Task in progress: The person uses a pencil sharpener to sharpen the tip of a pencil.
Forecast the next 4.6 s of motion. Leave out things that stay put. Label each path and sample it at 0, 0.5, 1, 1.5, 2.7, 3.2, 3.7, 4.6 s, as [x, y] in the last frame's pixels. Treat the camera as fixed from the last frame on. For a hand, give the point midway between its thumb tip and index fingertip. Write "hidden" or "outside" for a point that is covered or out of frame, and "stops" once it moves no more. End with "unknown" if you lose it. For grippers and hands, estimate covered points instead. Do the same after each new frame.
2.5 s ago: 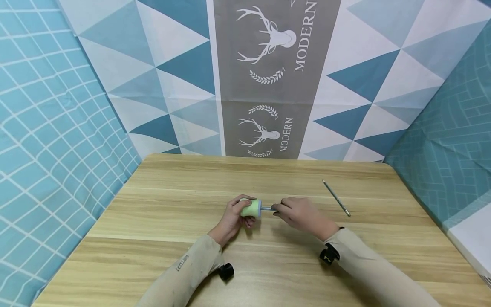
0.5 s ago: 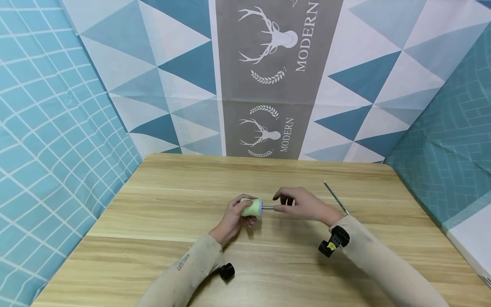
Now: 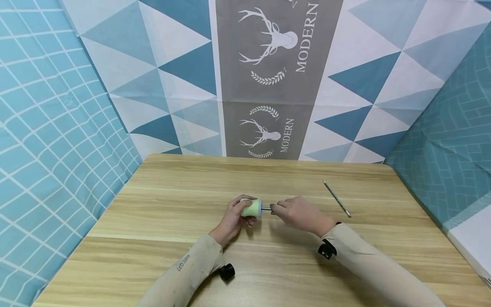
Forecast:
green pencil sharpener with a blue lid: [252, 208] [253, 209] [254, 209] [249, 206] [254, 204] [249, 197] [244, 194] [242, 201]
dark green pencil: [281, 210] [282, 210] [283, 212] [291, 207] [321, 196] [321, 197] stops
left hand: [250, 203] [250, 203] [251, 204] [247, 201] [252, 199] [246, 196] [239, 193] [238, 203]
right hand: [269, 214] [270, 214] [273, 215] [287, 211] [314, 196] [315, 196] [315, 196] [308, 197]

